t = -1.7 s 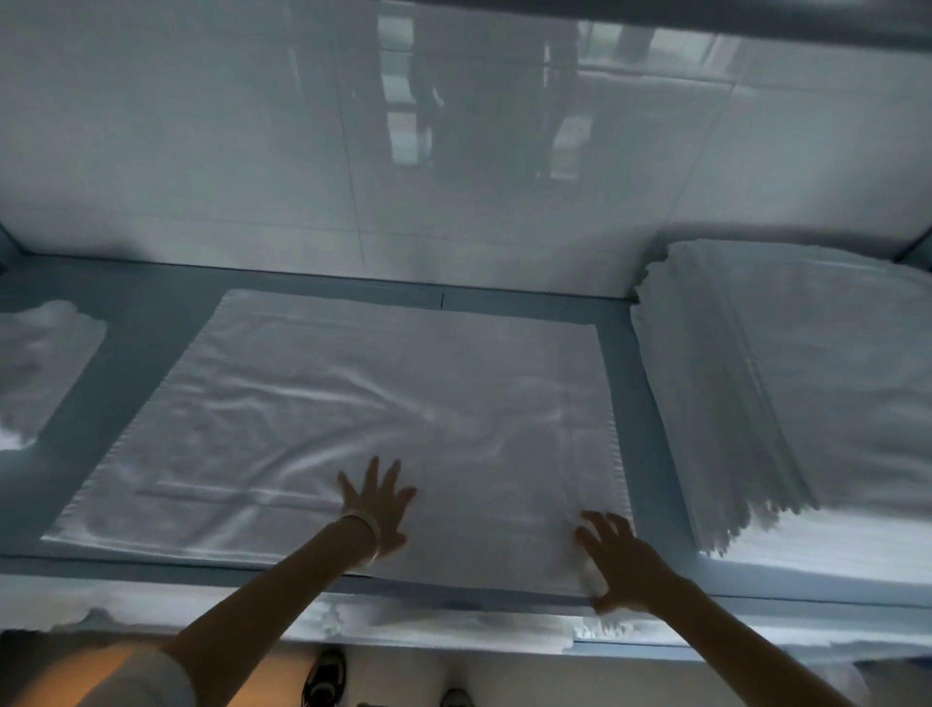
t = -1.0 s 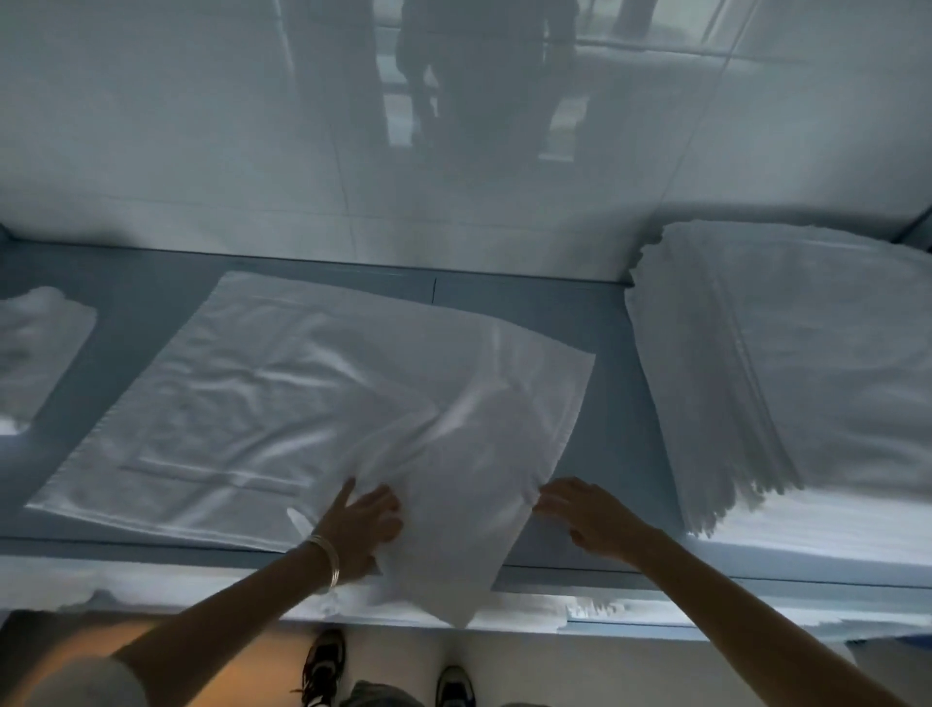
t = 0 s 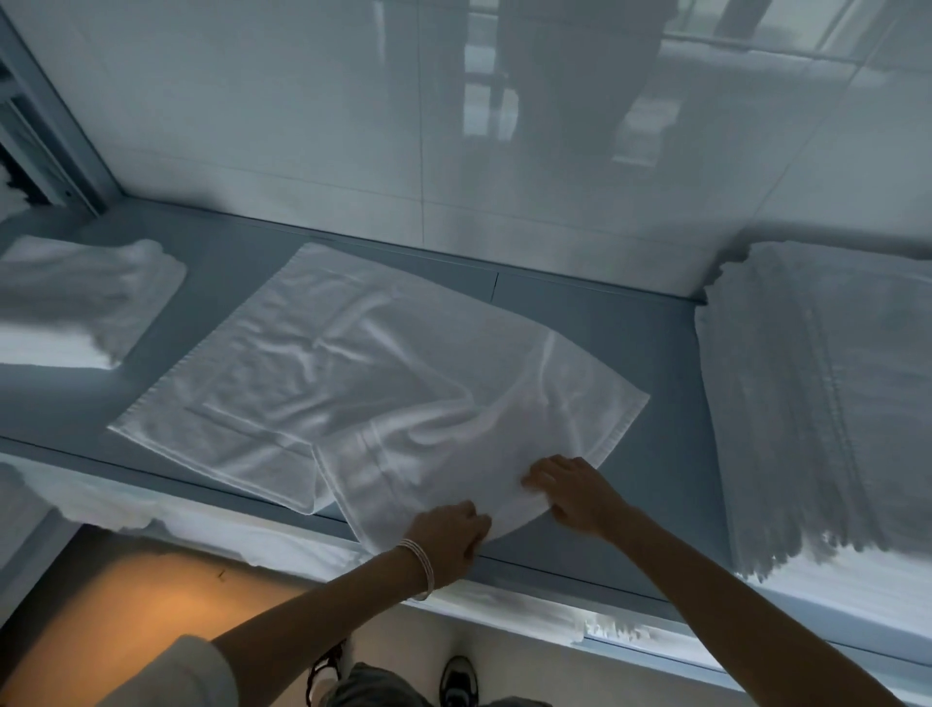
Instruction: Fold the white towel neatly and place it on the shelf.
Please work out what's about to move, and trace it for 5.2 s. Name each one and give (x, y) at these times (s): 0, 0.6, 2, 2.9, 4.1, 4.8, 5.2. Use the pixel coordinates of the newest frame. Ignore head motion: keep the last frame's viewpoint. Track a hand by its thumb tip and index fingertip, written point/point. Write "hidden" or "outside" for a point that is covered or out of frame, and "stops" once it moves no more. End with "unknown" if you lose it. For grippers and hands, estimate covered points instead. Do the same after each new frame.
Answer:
white towel: (390, 394) (360, 396) (307, 372) (384, 401) (370, 372) (369, 403) (364, 400)
left hand: (472, 543)/(477, 532) (461, 461)/(478, 428) (184, 485)/(199, 454) (241, 522)/(261, 495) (265, 290)/(270, 299) (211, 419)/(221, 418) (195, 423)/(211, 419)
right hand: (569, 532)/(531, 497) (594, 306)/(559, 317) (362, 409)/(379, 387) (483, 575)/(459, 492) (525, 369)/(522, 363) (463, 556)/(454, 542) (456, 569)/(451, 555)

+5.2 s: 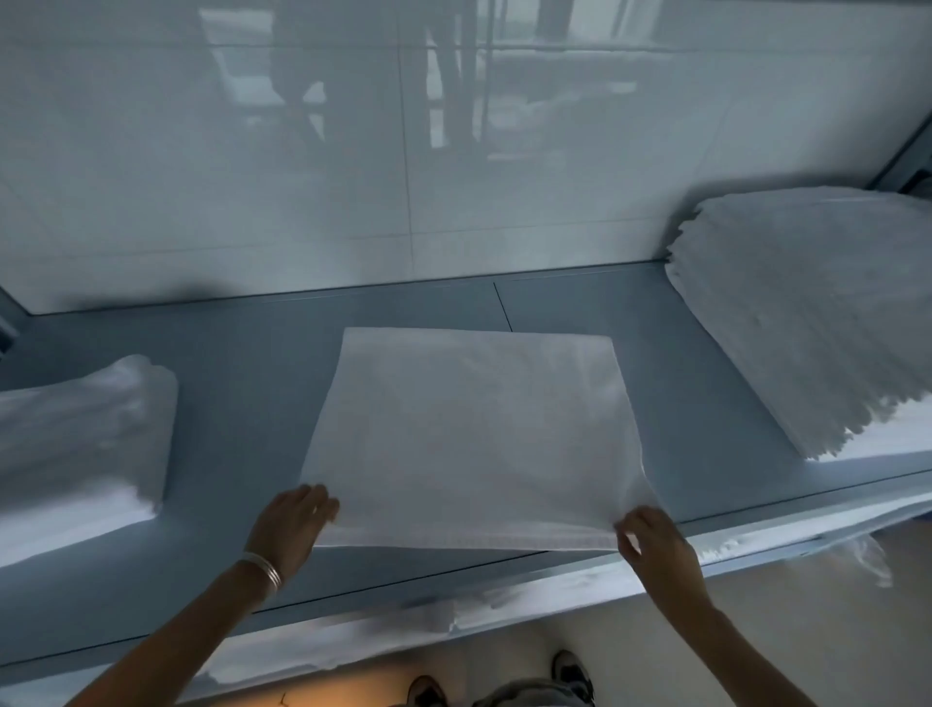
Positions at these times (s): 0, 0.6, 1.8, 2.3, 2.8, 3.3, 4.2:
white towel: (475, 437) (474, 446) (484, 426) (491, 432) (506, 456) (540, 528) (485, 446)
left hand: (300, 534)/(324, 521) (377, 493)/(394, 452) (462, 550)/(474, 491) (449, 606)/(448, 521) (408, 669)/(438, 599) (435, 622)/(433, 584) (448, 487)/(434, 451)
right hand: (627, 553)/(626, 542) (571, 527)/(565, 510) (541, 467)/(527, 442) (565, 631)/(562, 513) (618, 580)/(585, 580) (656, 543)/(645, 531) (559, 488)/(556, 446)

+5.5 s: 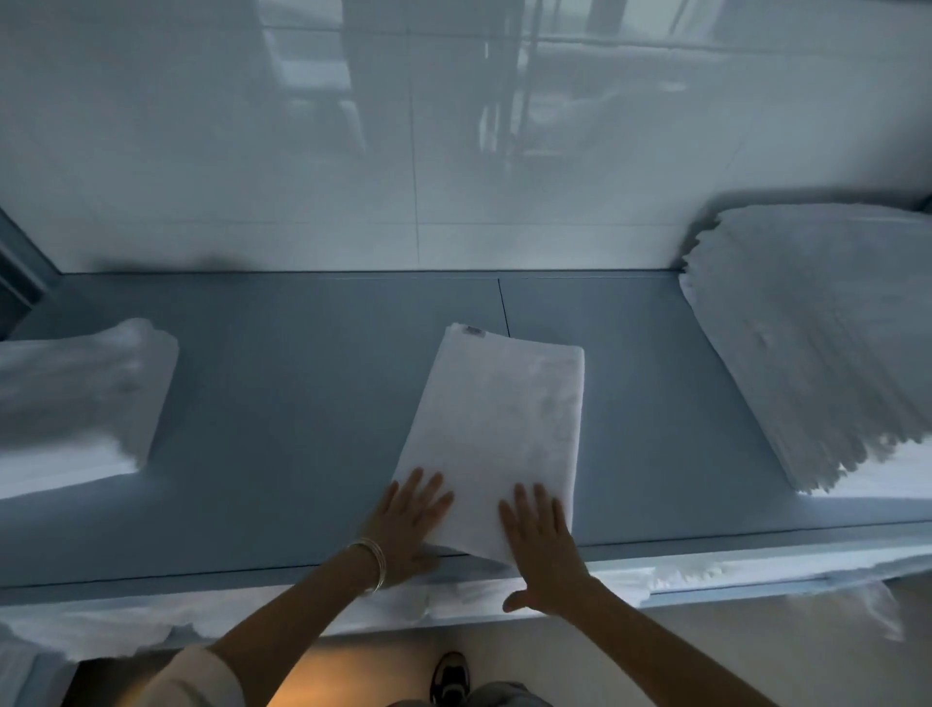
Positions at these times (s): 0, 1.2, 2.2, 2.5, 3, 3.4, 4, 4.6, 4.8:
white towel: (498, 440) (525, 494) (505, 457) (498, 453) (492, 442) (517, 468) (506, 450) (135, 472) outside
left hand: (434, 568)/(443, 487) (470, 445)/(466, 420) (496, 531)/(511, 486) (485, 520)/(500, 467) (468, 556)/(504, 461) (486, 529)/(513, 494) (470, 534)/(489, 492) (34, 498)/(46, 428) outside
right hand: (506, 638)/(522, 520) (596, 436)/(596, 412) (581, 465)/(574, 422) (570, 447)/(563, 403) (564, 440)/(568, 406) (569, 517)/(585, 480) (586, 553)/(547, 478) (205, 418)/(140, 375) (43, 302)/outside

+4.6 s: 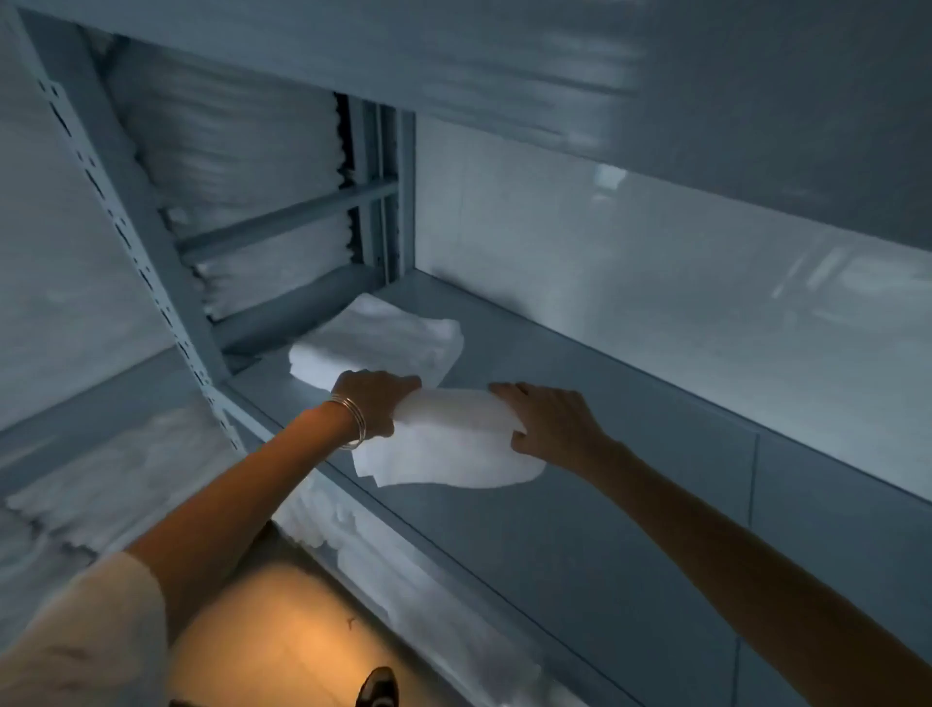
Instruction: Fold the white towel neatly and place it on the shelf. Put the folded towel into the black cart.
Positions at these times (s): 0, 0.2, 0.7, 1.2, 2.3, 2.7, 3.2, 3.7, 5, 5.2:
white towel: (449, 434) (397, 308) (380, 332) (386, 344) (473, 496) (545, 572) (580, 534) (626, 525) hidden hidden
stack of folded white towels: (379, 344) (379, 344) (379, 344) (379, 344) (461, 556) (526, 633) (550, 588) (582, 573) outside hidden
left hand: (393, 415)/(416, 376) (345, 288)/(369, 255) (326, 342)/(349, 348) (315, 389)/(353, 346) (390, 605)/(437, 520) (498, 623)/(549, 626) (506, 617)/(547, 532) (508, 581)/(587, 502) unknown
right hand: (512, 426)/(490, 374) (465, 302)/(444, 258) (400, 383)/(393, 371) (378, 438)/(383, 374) (478, 675)/(462, 545) outside/(561, 592) (572, 700)/(599, 533) (610, 686)/(662, 564) unknown

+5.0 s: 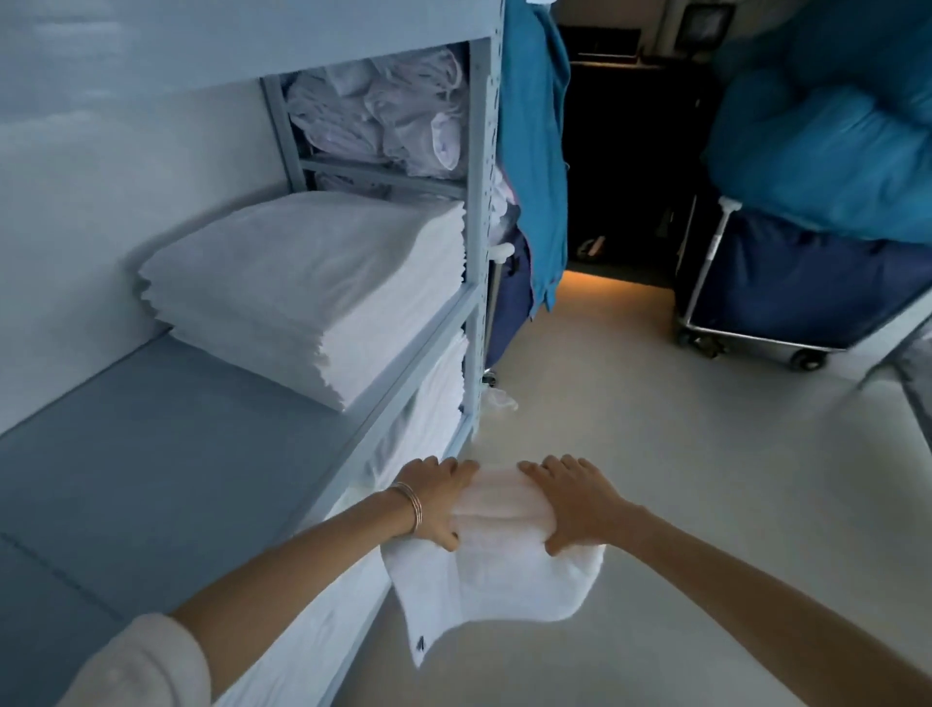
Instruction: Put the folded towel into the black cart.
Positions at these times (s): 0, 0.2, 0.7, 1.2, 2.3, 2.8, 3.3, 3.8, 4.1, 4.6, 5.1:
white towel: (497, 481) (565, 456) (611, 377) (615, 312) (659, 226) (645, 190) (648, 169) (636, 156) (621, 138) (596, 138) (583, 115)
stack of folded white towels: (495, 561) (559, 527) (597, 435) (600, 356) (654, 255) (638, 214) (644, 190) (635, 175) (619, 155) (598, 153) (585, 126)
left hand: (455, 538)/(474, 461) (523, 502)/(544, 431) (569, 411)/(594, 364) (581, 342)/(605, 306) (635, 249)/(645, 229) (622, 210)/(631, 197) (628, 188)/(636, 176) (619, 173)/(623, 163) (605, 154)/(611, 144) (584, 153)/(586, 147) (575, 131)/(574, 118)
right hand: (541, 541)/(518, 457) (601, 515)/(584, 433) (635, 431)/(628, 367) (635, 359)/(632, 310) (677, 254)/(667, 226) (659, 214)/(652, 190) (662, 188)/(654, 170) (649, 172)/(639, 157) (633, 154)/(627, 138) (609, 152)/(600, 142) (594, 127)/(586, 110)

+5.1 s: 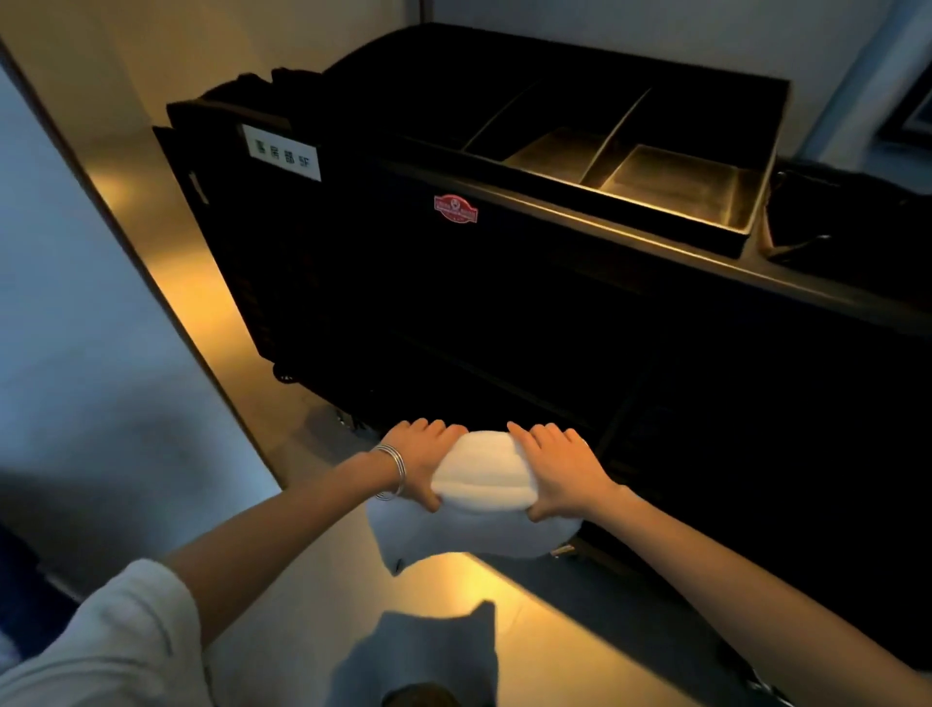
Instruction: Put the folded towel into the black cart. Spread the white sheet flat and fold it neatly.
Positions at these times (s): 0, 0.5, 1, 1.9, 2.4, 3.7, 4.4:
white towel: (482, 449) (438, 375) (447, 258) (444, 286) (409, 259) (394, 248) hidden
stack of folded white towels: (478, 510) (420, 422) (426, 293) (425, 320) (395, 291) (379, 264) hidden
left hand: (444, 496)/(467, 422) (399, 410)/(434, 360) (411, 277)/(428, 249) (404, 298)/(423, 289) (377, 281)/(390, 269) (458, 392)/(490, 393) (565, 596)/(603, 618)
right hand: (517, 503)/(509, 412) (457, 426)/(467, 357) (465, 311)/(474, 270) (453, 356)/(455, 304) (416, 318)/(420, 277) (470, 436)/(508, 434) (545, 691)/outside

